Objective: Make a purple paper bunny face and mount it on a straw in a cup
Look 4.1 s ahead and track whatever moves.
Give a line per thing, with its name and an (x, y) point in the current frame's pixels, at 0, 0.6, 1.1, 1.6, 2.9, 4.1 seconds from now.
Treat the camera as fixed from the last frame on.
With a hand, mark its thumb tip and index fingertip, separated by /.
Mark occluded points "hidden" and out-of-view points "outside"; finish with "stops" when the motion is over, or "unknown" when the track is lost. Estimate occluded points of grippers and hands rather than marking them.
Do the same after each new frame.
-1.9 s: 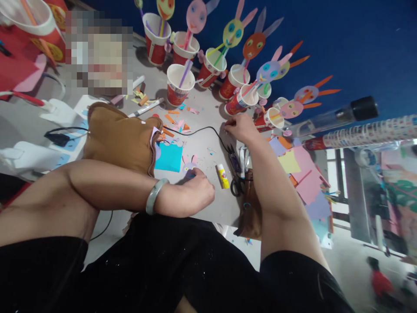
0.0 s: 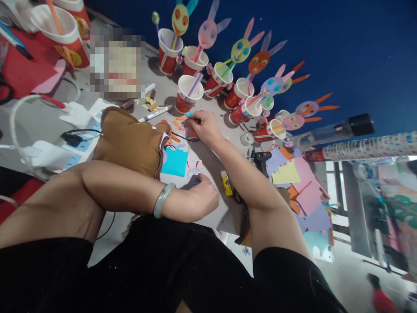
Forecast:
right hand: (190, 121)/(186, 123) (208, 111)/(211, 114) (207, 117)/(207, 117) (200, 100)/(202, 104) (204, 113)/(205, 115) (204, 118)/(205, 119)

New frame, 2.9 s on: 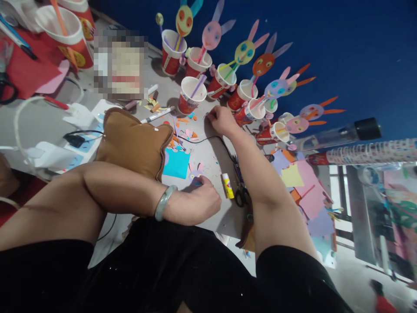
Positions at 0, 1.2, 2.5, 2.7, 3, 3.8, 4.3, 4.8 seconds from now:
right hand: (207, 115)/(207, 116) (206, 120)/(208, 121) (238, 203)/(243, 206) (248, 262)/(252, 268) (257, 272)/(251, 269) (248, 187)/(243, 180) (216, 157)/(215, 159) (221, 156)/(219, 158)

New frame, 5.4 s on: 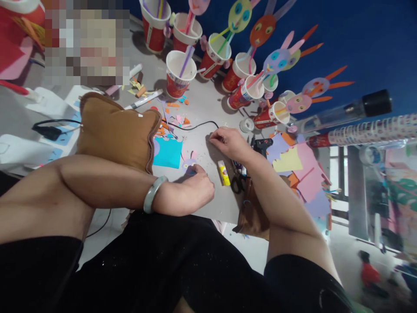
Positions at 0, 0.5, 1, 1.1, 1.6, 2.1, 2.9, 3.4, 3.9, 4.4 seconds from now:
purple paper bunny face: (190, 167) (190, 167) (190, 167) (190, 167) (194, 164) (205, 168) (207, 162) (204, 158) stops
yellow glue stick: (223, 173) (223, 173) (223, 173) (223, 173) (223, 173) (223, 173) (223, 173) (223, 172) (211, 169) (211, 171)
left hand: (199, 187)/(199, 189) (200, 185)/(200, 187) (200, 179)/(202, 179) (201, 179)/(202, 180) (200, 179)/(201, 179) (205, 166)/(202, 170) (182, 167)/(184, 171) unknown
right hand: (212, 140)/(209, 142) (226, 125)/(224, 125) (227, 123)/(224, 125) (228, 124)/(225, 124) (303, 248)/(309, 258) (308, 256)/(321, 263) (284, 209)/(275, 205) (221, 176)/(227, 176) (209, 173)/(216, 173) (215, 184)/(221, 182)

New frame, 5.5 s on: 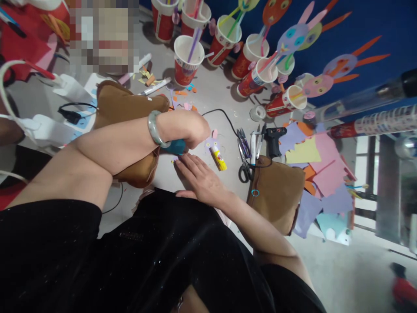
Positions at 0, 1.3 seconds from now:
left hand: (190, 144)/(191, 143) (183, 156)/(189, 150)

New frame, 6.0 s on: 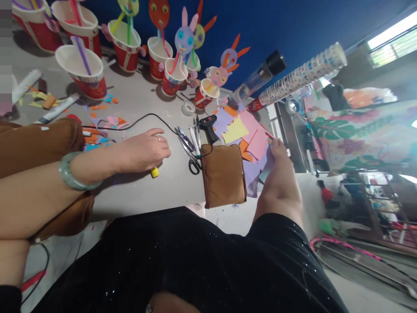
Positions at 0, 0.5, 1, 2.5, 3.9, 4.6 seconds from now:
bunch of yellow and blue straws: hidden hidden (304, 165) (187, 182) (173, 141) (165, 129)
left hand: (160, 156)/(159, 162) (161, 156)/(159, 162) (162, 159)/(161, 165) (178, 192)/(173, 194) (178, 159)/(175, 157) (170, 131)/(165, 142)

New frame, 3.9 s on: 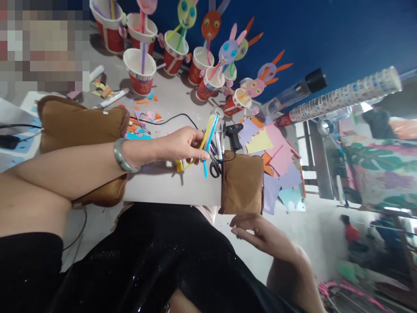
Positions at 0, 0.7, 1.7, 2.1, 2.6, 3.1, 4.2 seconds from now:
bunch of yellow and blue straws: (207, 141) (202, 129) (194, 134) (188, 139) (192, 123) (190, 115) (195, 135)
left hand: (209, 158)/(206, 156) (204, 131)/(197, 141) (206, 116)/(207, 123) (200, 121)/(201, 127) (200, 107)/(200, 107) (196, 99)/(190, 100) (205, 117)/(203, 117)
right hand: (231, 232)/(232, 240) (200, 113)/(211, 113) (203, 114)/(196, 107) (199, 115)/(198, 118) (210, 102)/(205, 117) (182, 136)/(187, 143) (205, 115)/(208, 116)

